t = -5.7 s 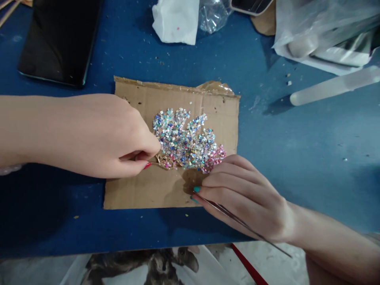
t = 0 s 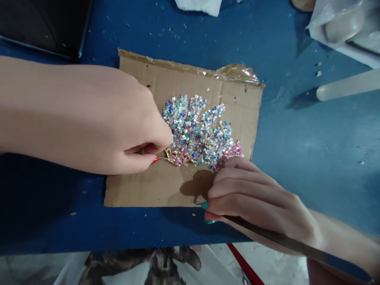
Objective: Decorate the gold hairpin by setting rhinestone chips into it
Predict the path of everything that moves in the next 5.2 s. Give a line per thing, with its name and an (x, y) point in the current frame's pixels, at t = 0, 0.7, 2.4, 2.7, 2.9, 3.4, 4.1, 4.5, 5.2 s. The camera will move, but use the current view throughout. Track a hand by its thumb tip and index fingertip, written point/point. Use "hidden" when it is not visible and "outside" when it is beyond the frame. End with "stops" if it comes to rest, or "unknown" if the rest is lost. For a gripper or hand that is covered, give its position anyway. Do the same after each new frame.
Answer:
metal tweezers: (276, 237) (279, 231) (277, 227) (285, 230) (294, 231) (313, 239) (317, 225) (299, 224) (300, 236)
gold hairpin with pink rhinestones: hidden (174, 157) hidden hidden (173, 156) (170, 157) (165, 159) stops
right hand: (213, 213)/(212, 216) (213, 203)/(216, 206) (214, 199)/(214, 204) (213, 206)/(218, 212) (219, 211)/(223, 216) (239, 249)/(246, 247) (261, 256)/(246, 227) (248, 263)/(236, 229) (268, 248)/(247, 232)

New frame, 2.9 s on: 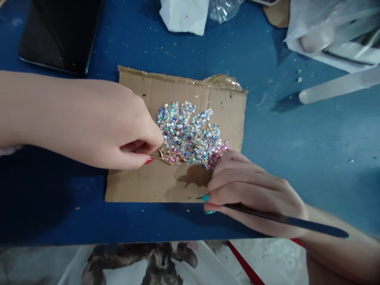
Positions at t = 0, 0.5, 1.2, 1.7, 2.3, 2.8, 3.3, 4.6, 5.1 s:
metal tweezers: (270, 217) (283, 222) (287, 210) (273, 211) (274, 221) (277, 199) (240, 174) (236, 170) (235, 172)
gold hairpin with pink rhinestones: (167, 156) (164, 157) (160, 158) (160, 158) (160, 158) (160, 158) (160, 158) (164, 159) (165, 158)
left hand: (155, 152)/(129, 140) (199, 210)/(174, 206) (187, 222)/(168, 218) (212, 232)/(187, 202) (202, 214)/(182, 201) (180, 229)/(170, 219) (169, 224)/(151, 228) (150, 168)/(125, 179) (142, 154)/(117, 162)
right hand: (208, 204)/(212, 209) (224, 235)/(230, 233) (240, 239)/(231, 217) (230, 245)/(223, 219) (247, 232)/(231, 220) (250, 202)/(234, 204) (213, 178)/(213, 179) (207, 171)/(214, 175) (209, 173)/(217, 179)

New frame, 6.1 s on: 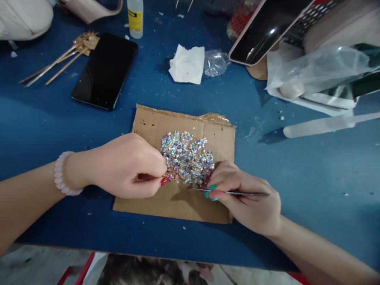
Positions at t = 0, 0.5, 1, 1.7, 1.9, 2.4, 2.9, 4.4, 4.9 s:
metal tweezers: (229, 192) (229, 191) (230, 191) (248, 196) (259, 186) (250, 178) (251, 167) (231, 124) (221, 148)
gold hairpin with pink rhinestones: (170, 175) (170, 175) (170, 175) (168, 174) (164, 172) (159, 176) (170, 124) stops
cardboard sheet with rhinestones: (179, 165) (179, 165) (179, 165) (179, 165) (179, 165) (179, 165) (179, 165) (187, 114) (186, 109)
left hand: (155, 174)/(136, 180) (156, 173)/(137, 180) (155, 174)/(136, 180) (154, 171)/(134, 179) (146, 166)/(127, 170) (135, 174)/(126, 180) (128, 173)/(127, 179) (141, 112)/(142, 100) (168, 205)/(152, 198)
right hand: (210, 193)/(213, 199) (207, 190)/(213, 195) (205, 190)/(212, 197) (225, 204)/(226, 198) (240, 189)/(239, 188) (234, 173)/(232, 178) (239, 162)/(231, 165) (209, 149)/(206, 130) (210, 154)/(189, 145)

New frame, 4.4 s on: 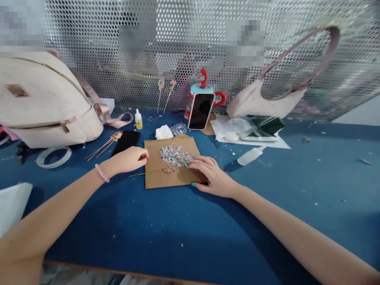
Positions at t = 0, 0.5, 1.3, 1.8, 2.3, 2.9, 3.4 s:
metal tweezers: (201, 164) (186, 176) (172, 175) (168, 172) (166, 174) (172, 171) (171, 170)
left hand: (149, 164)/(149, 158) (170, 222)/(159, 218) (164, 220)/(160, 219) (163, 224)/(159, 216) (164, 224)/(160, 216) (164, 221)/(158, 216) (163, 221)/(158, 216)
right hand: (195, 182)/(188, 169) (182, 179)/(171, 177) (167, 175)/(172, 180) (162, 171)/(168, 177) (160, 171)/(168, 180) (166, 170)/(172, 176) (164, 168)/(170, 174)

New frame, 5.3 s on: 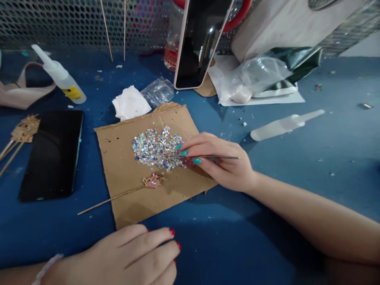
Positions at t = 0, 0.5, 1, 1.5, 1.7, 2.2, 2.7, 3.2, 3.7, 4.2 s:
metal tweezers: (209, 157) (203, 179) (202, 175) (213, 146) (210, 138) (208, 141) (210, 138) (211, 139) (208, 149) (208, 157)
gold hairpin with pink rhinestones: (147, 183) (147, 183) (147, 183) (147, 183) (147, 183) (147, 183) (147, 183) (149, 185) (160, 194) (161, 194)
left hand: (158, 283)/(175, 268) (163, 247)/(173, 227) (161, 244)/(172, 229) (161, 259)/(178, 242) (160, 245)/(173, 233) (160, 241)/(174, 221) (164, 250)/(173, 223) (165, 248)/(171, 227) (158, 253)/(172, 236) (158, 255)/(172, 236)
right hand: (194, 159)/(184, 159) (195, 183)/(195, 189) (196, 179)/(196, 185) (202, 156)/(204, 155) (202, 147)/(203, 143) (198, 148)/(199, 146) (201, 145)/(201, 145) (200, 146)/(200, 146) (196, 156)/(195, 155) (194, 163)/(192, 165)

